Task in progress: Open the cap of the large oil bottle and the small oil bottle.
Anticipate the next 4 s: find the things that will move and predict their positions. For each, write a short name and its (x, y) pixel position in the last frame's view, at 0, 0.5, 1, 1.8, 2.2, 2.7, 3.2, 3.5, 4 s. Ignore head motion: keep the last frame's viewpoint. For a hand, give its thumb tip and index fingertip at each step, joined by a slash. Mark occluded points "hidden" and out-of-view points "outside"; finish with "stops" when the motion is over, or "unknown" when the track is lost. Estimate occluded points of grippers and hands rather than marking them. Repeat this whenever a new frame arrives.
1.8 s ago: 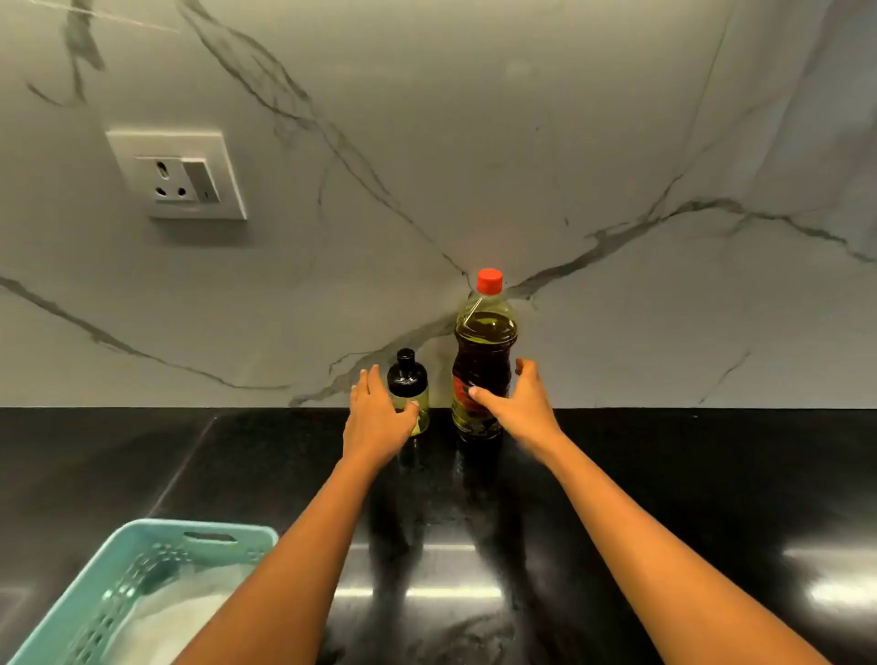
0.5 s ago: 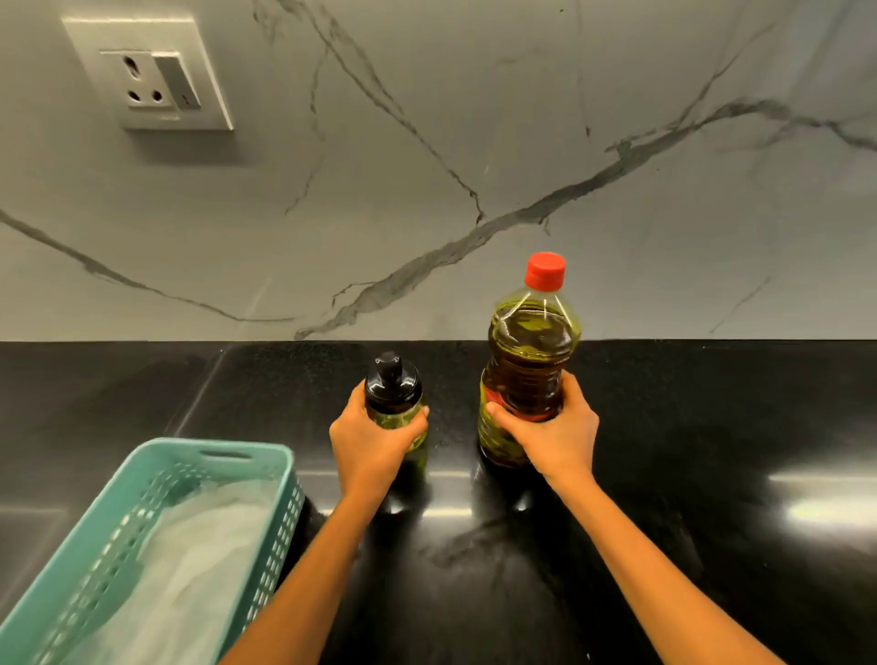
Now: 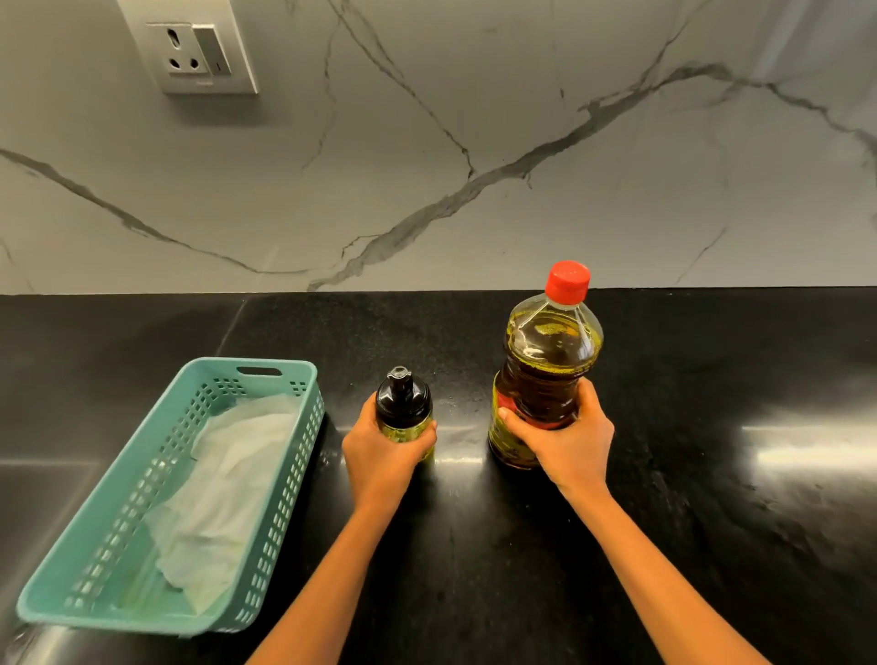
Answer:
large plastic oil bottle: (540, 377) (542, 384) (544, 389) (552, 393) (551, 396) (550, 399) (554, 398) (549, 394) (549, 394)
small glass oil bottle: (407, 429) (404, 442) (404, 444) (405, 447) stops
red bottle cap: (569, 277) (570, 280) (572, 281) (567, 281) (570, 279) (630, 358) (604, 473) stops
left hand: (436, 428)/(401, 396) (437, 440)/(397, 402) (481, 373)/(430, 316) (591, 346)/(570, 291) (592, 344)/(563, 290) (588, 349)/(558, 295) (585, 346)/(543, 290) (577, 368)/(516, 297) (421, 430)/(363, 379)
right hand: (501, 415)/(546, 372) (495, 426)/(551, 372) (563, 295)/(612, 255) (558, 293)/(537, 261) (538, 283)/(558, 259) (610, 376)/(630, 365) (593, 485)/(610, 490) (598, 470)/(615, 480) (420, 418)/(432, 394)

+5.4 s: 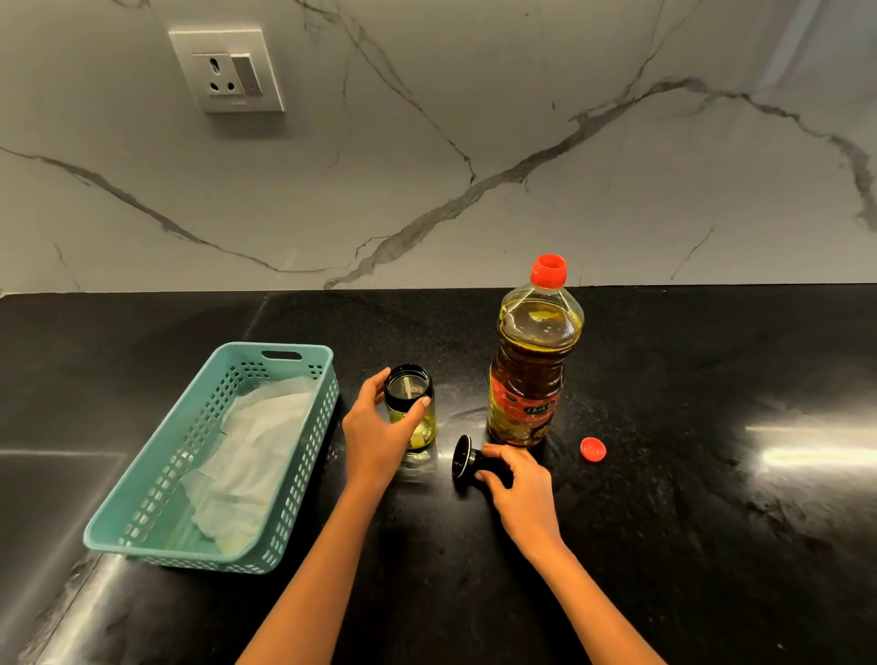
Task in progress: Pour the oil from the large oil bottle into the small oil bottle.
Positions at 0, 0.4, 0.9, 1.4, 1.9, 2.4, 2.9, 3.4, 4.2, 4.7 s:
large plastic oil bottle: (530, 362) (530, 362) (531, 362) (521, 364) (534, 342) (529, 347) (536, 334) (540, 318) (535, 276) (533, 273)
left hand: (427, 403)/(392, 369) (427, 402)/(392, 368) (428, 403)/(394, 370) (427, 405)/(394, 372) (426, 404)/(392, 370) (415, 403)/(388, 367) (391, 391)/(386, 368) stops
right hand: (479, 472)/(479, 449) (498, 422)/(559, 390) (490, 373)/(535, 328) (487, 361)/(528, 318) (492, 354)/(516, 311) (501, 358)/(503, 323) (510, 349)/(507, 311) (514, 336)/(510, 299) (508, 293)/(490, 273) (505, 290)/(489, 270)

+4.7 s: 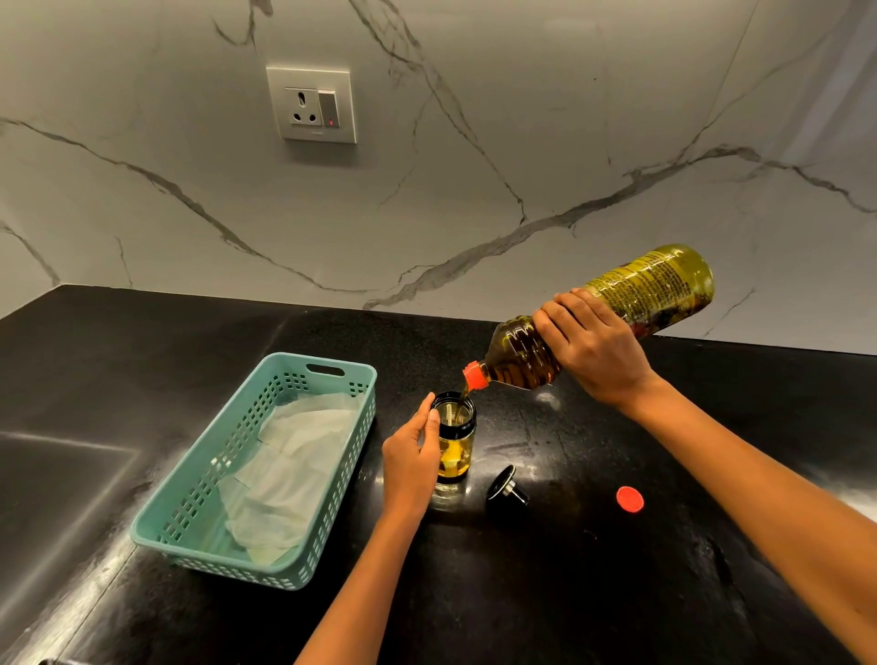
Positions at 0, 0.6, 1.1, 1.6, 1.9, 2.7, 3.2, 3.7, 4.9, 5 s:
large plastic oil bottle: (596, 317) (592, 312) (595, 307) (596, 308) (596, 308) (593, 307) (593, 303) (595, 296) (593, 290) (592, 289)
right hand: (559, 329)/(545, 308) (558, 327)/(540, 305) (561, 326)/(543, 299) (560, 326)/(543, 301) (559, 325)/(542, 302) (555, 323)/(538, 300) (552, 315)/(538, 295) (553, 311)/(538, 289) (546, 308)/(530, 288) (546, 307)/(530, 288)

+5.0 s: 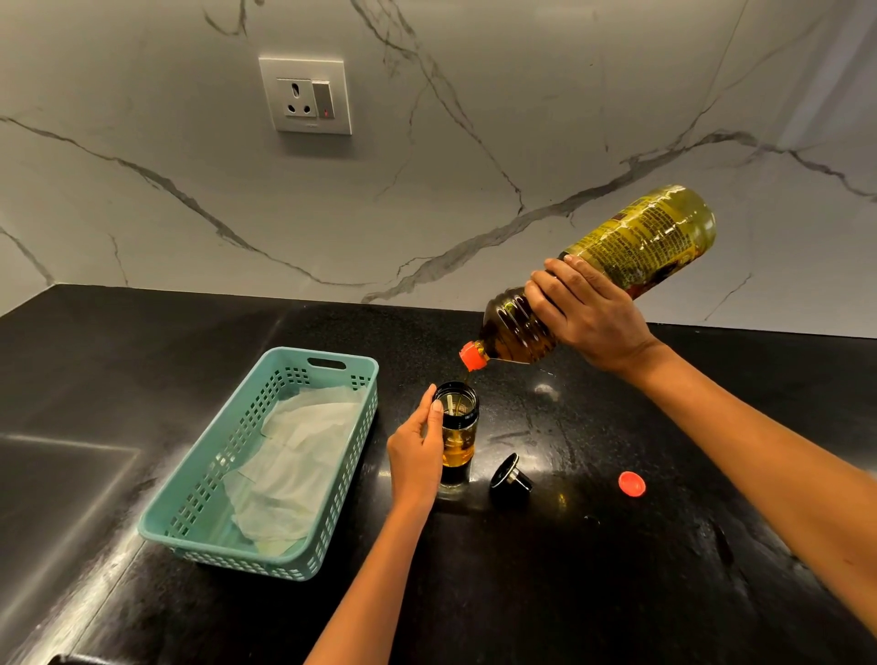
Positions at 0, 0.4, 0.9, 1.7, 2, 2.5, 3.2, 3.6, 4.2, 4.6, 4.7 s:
large plastic oil bottle: (593, 276) (596, 274) (595, 273) (595, 275) (594, 276) (597, 275) (596, 275) (598, 275) (594, 273) (596, 294) (595, 305)
right hand: (547, 295)/(531, 275) (550, 291)/(533, 275) (546, 291)/(530, 275) (545, 293)/(529, 278) (543, 295)/(529, 279) (544, 294)/(530, 277) (544, 294)/(529, 278) (546, 293)/(530, 277) (544, 294)/(528, 276) (553, 304)/(540, 284) (557, 308)/(546, 289)

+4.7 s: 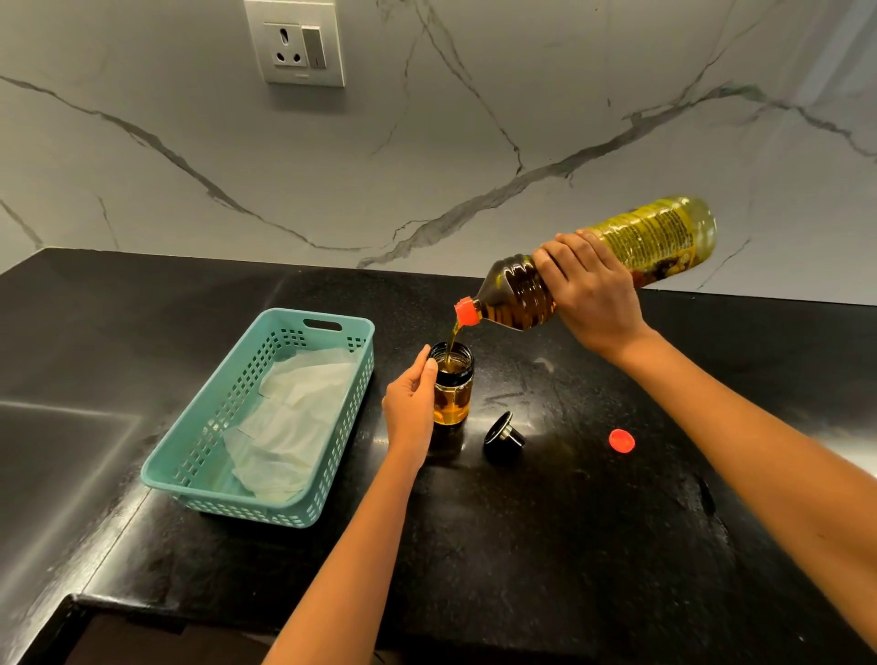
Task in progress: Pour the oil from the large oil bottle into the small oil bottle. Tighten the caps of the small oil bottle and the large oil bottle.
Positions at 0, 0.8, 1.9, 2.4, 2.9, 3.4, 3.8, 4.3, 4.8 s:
large plastic oil bottle: (591, 262) (587, 310) (588, 340) stops
black nozzle cap: (504, 433) (504, 433) (504, 433) (504, 433) (505, 436) (493, 346) (453, 344) (452, 350) (452, 353)
left hand: (432, 363)/(426, 347) (433, 364)/(427, 347) (432, 364)/(427, 348) (432, 363)/(427, 347) (432, 365)/(425, 348) (436, 367)/(427, 349) (474, 382)/(436, 342) (477, 385)/(457, 351) (476, 384)/(449, 347)
right hand: (553, 265)/(543, 246) (542, 318)/(580, 275) (555, 324)/(602, 298) (553, 351)/(628, 318) (505, 453)/(514, 415) (504, 357)/(503, 328) (473, 329)/(439, 317) (462, 339)/(433, 330) (435, 335)/(472, 338)

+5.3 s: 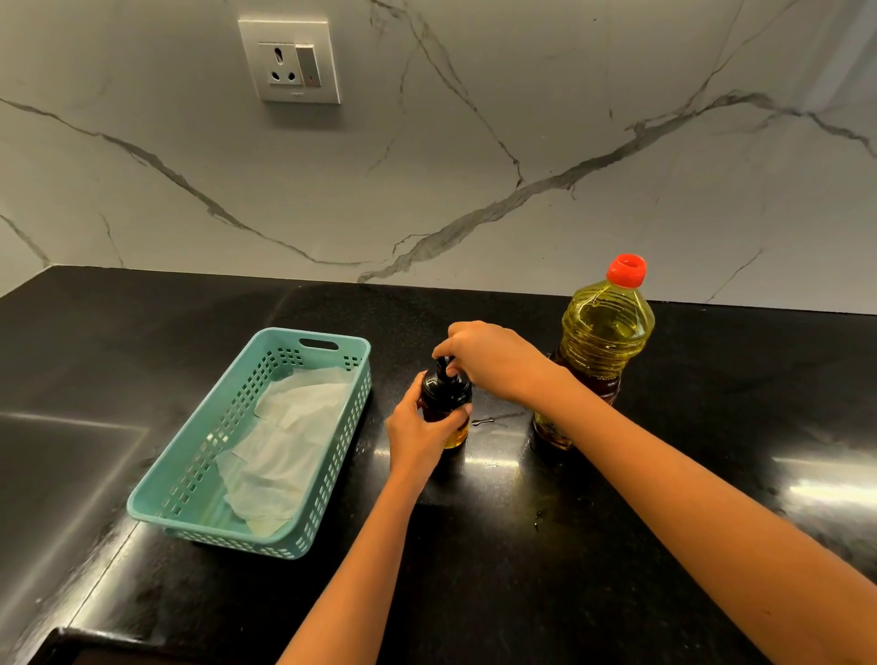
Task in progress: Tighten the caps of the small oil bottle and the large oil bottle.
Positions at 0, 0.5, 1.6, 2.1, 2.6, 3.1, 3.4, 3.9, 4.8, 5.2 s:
red bottle cap: (629, 467) (629, 467) (629, 467) (630, 462) (694, 307) (637, 249) (635, 257) (631, 260) stops
left hand: (472, 408)/(454, 380) (471, 412)/(457, 383) (657, 315)/(615, 276) (652, 315)/(614, 282) (657, 317)/(621, 283) (660, 312)/(623, 280) (655, 313)/(619, 276) stops
right hand: (454, 364)/(431, 346) (451, 375)/(443, 360) (636, 411)/(645, 404) (619, 468)/(627, 461) (670, 312)/(693, 275) (613, 261)/(625, 237) (611, 268)/(623, 250) (616, 265)/(612, 241) (629, 266)/(609, 235) (622, 265)/(607, 242)

